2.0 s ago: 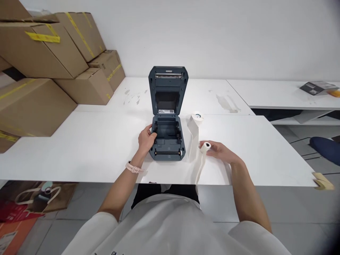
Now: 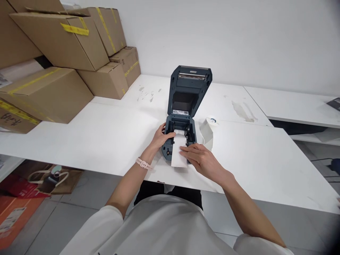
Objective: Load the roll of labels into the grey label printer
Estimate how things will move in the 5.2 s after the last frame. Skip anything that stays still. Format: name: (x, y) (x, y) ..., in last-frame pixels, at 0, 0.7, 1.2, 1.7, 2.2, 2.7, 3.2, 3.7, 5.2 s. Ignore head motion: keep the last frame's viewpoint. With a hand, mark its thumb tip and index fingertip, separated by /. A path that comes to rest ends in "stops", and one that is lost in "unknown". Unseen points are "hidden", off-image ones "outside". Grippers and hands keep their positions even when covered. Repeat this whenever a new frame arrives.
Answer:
grey label printer: (182, 118) (184, 123) (183, 139) (182, 138) (181, 137) (184, 132) (183, 120) stops
left hand: (176, 132)/(169, 123) (177, 155)/(159, 137) (175, 145)/(167, 136) (175, 165)/(174, 169) (180, 166)/(176, 177) (160, 140)/(164, 129) (171, 133)/(166, 121) (166, 134)/(166, 121) (166, 133)/(166, 121)
right hand: (188, 156)/(178, 156) (230, 88)/(205, 84) (195, 150)/(195, 135) (194, 148)/(200, 133) (184, 141)/(199, 124) (206, 144)/(205, 130) (203, 85)/(222, 60) (178, 134)/(173, 132) unknown

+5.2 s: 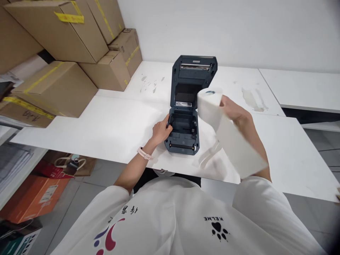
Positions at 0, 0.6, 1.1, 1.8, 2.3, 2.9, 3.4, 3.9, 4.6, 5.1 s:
grey label printer: (185, 111) (185, 108) (185, 109) (185, 108) (185, 109) (185, 111) (184, 128) (184, 128) (183, 128) (184, 122)
left hand: (168, 126)/(169, 114) (168, 126)/(169, 114) (170, 125)/(168, 115) (176, 135)/(168, 122) (176, 136)/(168, 123) (165, 135)/(157, 124) (178, 140)/(172, 128) (170, 149)/(165, 146) (168, 142)/(164, 130) (166, 124)/(168, 112)

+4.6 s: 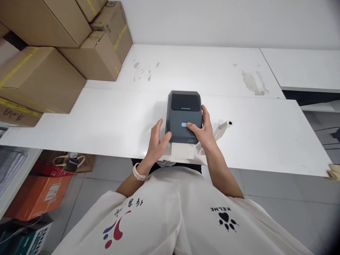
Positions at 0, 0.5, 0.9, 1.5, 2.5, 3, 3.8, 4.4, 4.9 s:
grey label printer: (184, 117) (186, 110) (185, 97) (185, 94) (184, 99) stops
large wide label roll: (183, 113) (183, 113) (183, 113) (183, 113) (218, 100) stops
small narrow label roll: (228, 124) (228, 124) hidden hidden (224, 126) (186, 110) (181, 117) stops
left hand: (169, 133)/(164, 121) (167, 114)/(167, 100) (171, 117)/(167, 105) (170, 117)/(170, 109) (169, 118)/(170, 108) (170, 117)/(170, 108) (176, 115)/(173, 106) (176, 114)/(174, 106) (188, 135)/(173, 111)
right hand: (188, 123)/(203, 105) (220, 105)/(215, 88) (197, 75)/(216, 42) (183, 122)/(173, 100) (224, 131)/(220, 121) (182, 115)/(177, 106) (183, 138)/(177, 132) (179, 139)/(177, 135) (230, 68)/(235, 51)

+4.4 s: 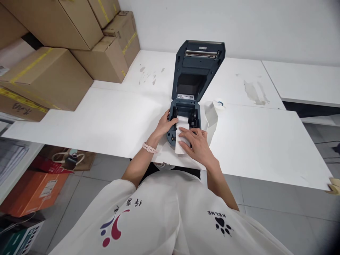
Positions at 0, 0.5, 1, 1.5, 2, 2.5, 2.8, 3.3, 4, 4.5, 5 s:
grey label printer: (187, 103) (187, 104) (189, 117) (187, 120) (186, 121) (186, 120) (189, 118) (188, 103) stops
small narrow label roll: (183, 121) (184, 121) (184, 121) (184, 121) (184, 121) (184, 121) (184, 121) (184, 121) (224, 126) (225, 125) hidden
left hand: (178, 118)/(177, 110) (188, 139)/(175, 114) (171, 129)/(162, 118) (181, 130)/(175, 118) (184, 148)/(181, 159) (182, 147)/(180, 159) (160, 130)/(165, 137) (177, 121)/(172, 103) (173, 121)/(169, 103) stops
right hand: (180, 142)/(178, 138) (232, 78)/(237, 62) (204, 118)/(195, 109) (193, 130)/(202, 115) (193, 129)/(203, 116) (191, 127)/(204, 110) (210, 133)/(214, 111) (211, 72)/(225, 44) (220, 134)/(211, 125) (226, 127)/(225, 116) (216, 106)/(215, 102)

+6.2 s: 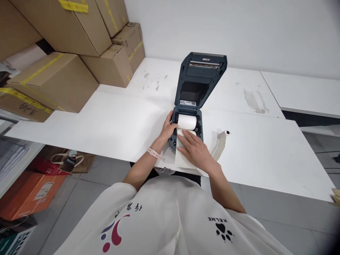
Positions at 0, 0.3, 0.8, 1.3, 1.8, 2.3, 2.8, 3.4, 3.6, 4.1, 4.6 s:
grey label printer: (189, 108) (189, 108) (189, 109) (190, 127) (188, 127) (188, 128) (187, 127) (193, 116) (191, 109) (190, 107) (189, 111)
large wide label roll: (187, 122) (187, 121) (186, 122) (186, 122) (186, 122) (186, 122) (186, 122) (186, 122) (186, 122) (185, 120) (223, 106)
left hand: (177, 125)/(174, 109) (178, 124)/(174, 109) (180, 120)/(174, 111) (173, 125)/(166, 115) (182, 134)/(180, 126) (188, 159)/(178, 166) (168, 144)/(168, 140) (174, 119)/(173, 108) (175, 121)/(172, 109) (172, 125)/(174, 119) (174, 125)/(174, 117)
right hand: (179, 148)/(176, 136) (177, 147)/(175, 134) (236, 54)/(230, 48) (200, 136)/(212, 120) (195, 138)/(204, 127) (195, 137)/(206, 124) (192, 133)/(207, 117) (221, 116)/(224, 97) (213, 87)/(225, 69) (183, 125)/(180, 113) (218, 118)/(218, 89)

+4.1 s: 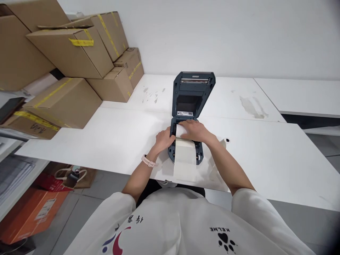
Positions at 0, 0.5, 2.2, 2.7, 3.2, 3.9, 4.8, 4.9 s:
grey label printer: (187, 118) (187, 121) (187, 119) (187, 119) (186, 119) (187, 121) (187, 136) (187, 136)
large wide label roll: (184, 130) (218, 117) (213, 118) stops
small narrow label roll: (226, 141) (226, 141) (185, 137) (185, 137) (184, 137) (184, 137) hidden hidden
left hand: (171, 136)/(173, 129) (173, 136)/(173, 128) (175, 135)/(174, 128) (179, 135)/(172, 124) (179, 134)/(176, 126) (174, 151)/(166, 138) (174, 152)/(168, 145) (172, 157)/(172, 165)
right hand: (181, 135)/(178, 124) (214, 127)/(211, 101) (188, 154)/(181, 148) (182, 175)/(180, 155) (188, 160)/(180, 156) (226, 79)/(209, 70) (194, 145)/(204, 129) (194, 145)/(204, 130)

